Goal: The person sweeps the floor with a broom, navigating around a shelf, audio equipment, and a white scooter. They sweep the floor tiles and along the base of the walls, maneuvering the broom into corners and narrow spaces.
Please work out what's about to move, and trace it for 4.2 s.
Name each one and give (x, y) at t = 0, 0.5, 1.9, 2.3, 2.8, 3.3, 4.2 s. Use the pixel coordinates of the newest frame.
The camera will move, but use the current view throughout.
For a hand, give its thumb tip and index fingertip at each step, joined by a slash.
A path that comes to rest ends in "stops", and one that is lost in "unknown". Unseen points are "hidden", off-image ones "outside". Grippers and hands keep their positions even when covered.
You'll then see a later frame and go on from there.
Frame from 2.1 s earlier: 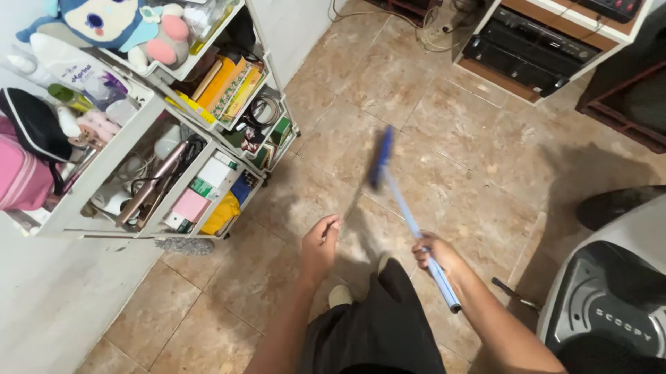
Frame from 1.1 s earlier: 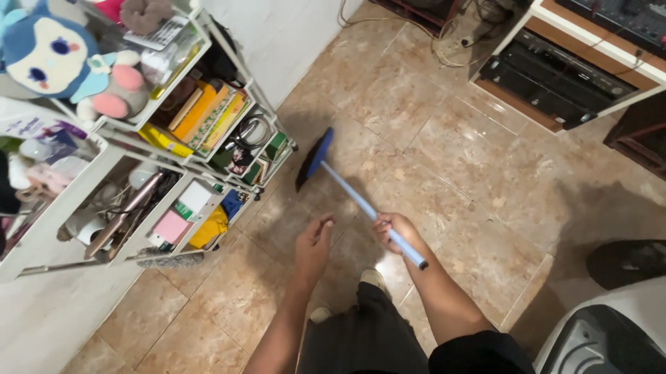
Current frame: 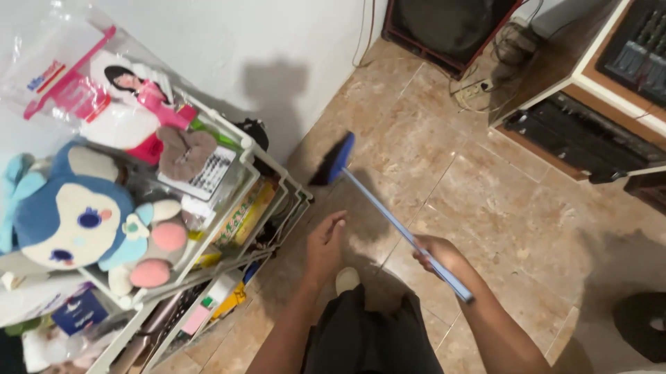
blue broom with light blue handle: (380, 208) (367, 159) (458, 98) (486, 147) (494, 150) (501, 153) (579, 210)
left hand: (342, 223)/(346, 213) (359, 181)/(360, 172) (429, 119)/(430, 117) (442, 139)/(441, 137) (442, 163)/(444, 158) (457, 158)/(459, 152) (463, 164)/(464, 160)
right hand: (416, 239)/(409, 238) (400, 194)/(393, 187) (483, 133)/(480, 135) (512, 192)/(511, 197) (508, 192)/(508, 194) (511, 193)/(510, 194) (561, 227)/(558, 230)

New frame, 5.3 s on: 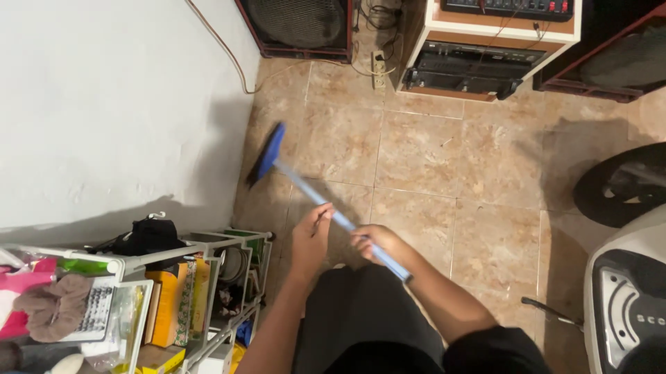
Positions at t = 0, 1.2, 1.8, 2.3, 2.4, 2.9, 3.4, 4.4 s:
blue broom with light blue handle: (312, 194) (381, 249) (542, 244) (537, 273) (547, 254) (551, 274) (549, 222) (620, 170)
left hand: (328, 215)/(330, 206) (446, 260)/(447, 252) (500, 262)/(502, 252) (536, 243)/(537, 236) (535, 231)/(536, 225) (547, 200)/(551, 198) (556, 180)/(559, 178) (617, 136)/(617, 135)
right hand: (355, 231)/(356, 235) (444, 299)/(436, 296) (579, 282)/(565, 280) (580, 310)/(565, 298) (578, 291)/(566, 284) (558, 317)/(550, 317) (551, 237)/(555, 239) (604, 201)/(609, 198)

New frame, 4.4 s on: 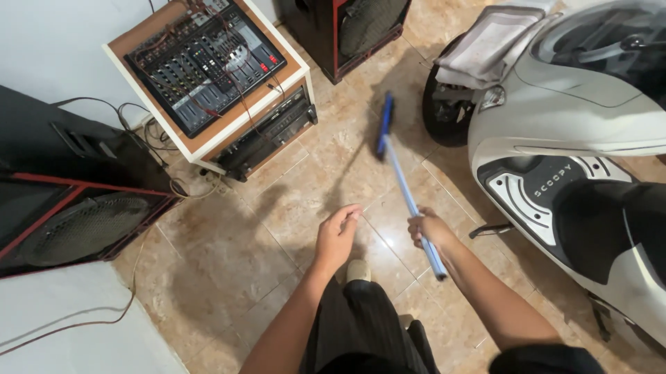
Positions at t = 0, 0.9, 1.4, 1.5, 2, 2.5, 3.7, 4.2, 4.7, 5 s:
blue broom with light blue handle: (402, 183) (382, 169) (373, 158) (367, 142) (304, 36) (338, 43) (311, 18) (357, 58) (393, 68) (404, 57)
left hand: (355, 215)/(358, 206) (347, 202)/(349, 194) (346, 173)/(348, 166) (339, 158)/(341, 151) (285, 71)/(291, 67) (288, 35)/(292, 31) (312, 23)/(316, 22) (326, 20)/(329, 21) (326, 3)/(330, 4) (325, 7)/(331, 6)
right hand: (412, 219)/(415, 207) (406, 195)/(399, 192) (392, 189)/(393, 178) (390, 176)/(390, 163) (333, 66)/(332, 59) (364, 64)/(364, 63) (332, 42)/(331, 38) (383, 90)/(383, 86) (426, 83)/(421, 86) (418, 88)/(421, 102)

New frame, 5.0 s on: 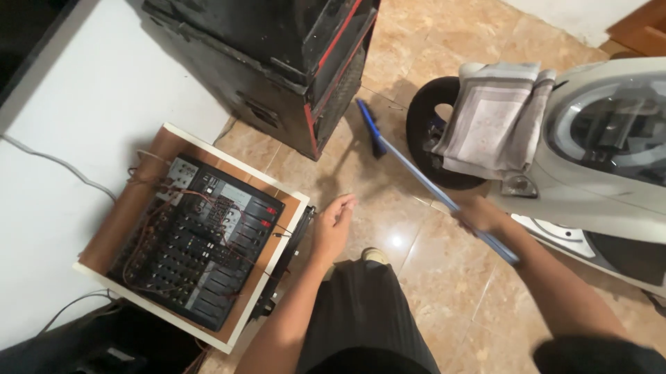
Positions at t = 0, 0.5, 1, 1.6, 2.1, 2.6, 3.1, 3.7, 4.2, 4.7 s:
blue broom with light blue handle: (421, 178) (426, 231) (396, 129) (426, 70) (430, 51) (430, 43) outside outside (546, 4) outside
left hand: (350, 205)/(352, 195) (360, 195)/(363, 187) (383, 147)/(385, 140) (427, 59)/(428, 54) (442, 10)/(444, 8) outside outside outside outside outside
right hand: (454, 212)/(460, 221) (445, 245)/(446, 253) (398, 148)/(401, 150) (428, 97)/(431, 99) (431, 75)/(433, 77) (425, 52)/(426, 54) (493, 16)/(495, 15) outside (522, 17)/(524, 23) outside

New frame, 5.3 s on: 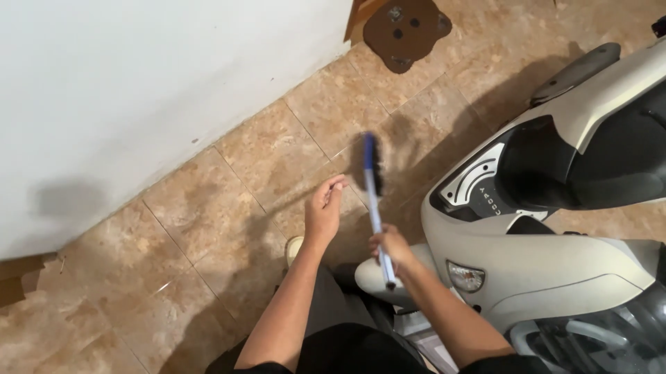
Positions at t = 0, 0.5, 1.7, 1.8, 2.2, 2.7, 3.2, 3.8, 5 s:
blue broom with light blue handle: (375, 208) (393, 171) (426, 149) (440, 142) (408, 103) (502, 66) (420, 74) (365, 61) (174, 153)
left hand: (339, 186)/(343, 177) (307, 154)/(312, 148) (298, 125)/(303, 120) (302, 117)/(306, 113) (360, 52)/(361, 50) (398, 25)/(397, 24) (375, 26)/(373, 24) (268, 69)/(267, 65) (150, 198)/(145, 195)
right hand: (379, 234)/(386, 222) (401, 208)/(401, 201) (430, 169)/(430, 171) (440, 149)/(441, 158) (413, 122)/(414, 119) (497, 86)/(499, 87) (430, 98)/(427, 97) (363, 79)/(365, 81) (206, 127)/(217, 126)

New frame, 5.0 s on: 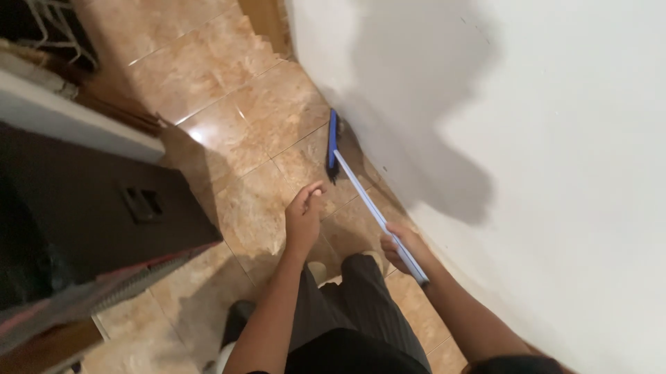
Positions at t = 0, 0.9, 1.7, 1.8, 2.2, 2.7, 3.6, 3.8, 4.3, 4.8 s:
blue broom with light blue handle: (363, 193) (311, 275) (337, 339) (340, 345) (387, 347) outside (426, 361) (416, 311) (369, 319) (352, 258)
left hand: (318, 193)/(322, 184) (290, 319)/(288, 307) outside outside outside outside outside outside outside (308, 321)/(306, 308)
right hand: (387, 224)/(388, 233) (351, 285)/(346, 286) (372, 363)/(362, 359) (380, 363)/(370, 359) (440, 366)/(429, 359) outside/(416, 371) (461, 332)/(460, 335) (458, 295)/(458, 296) (422, 333)/(406, 315) (399, 245)/(400, 248)

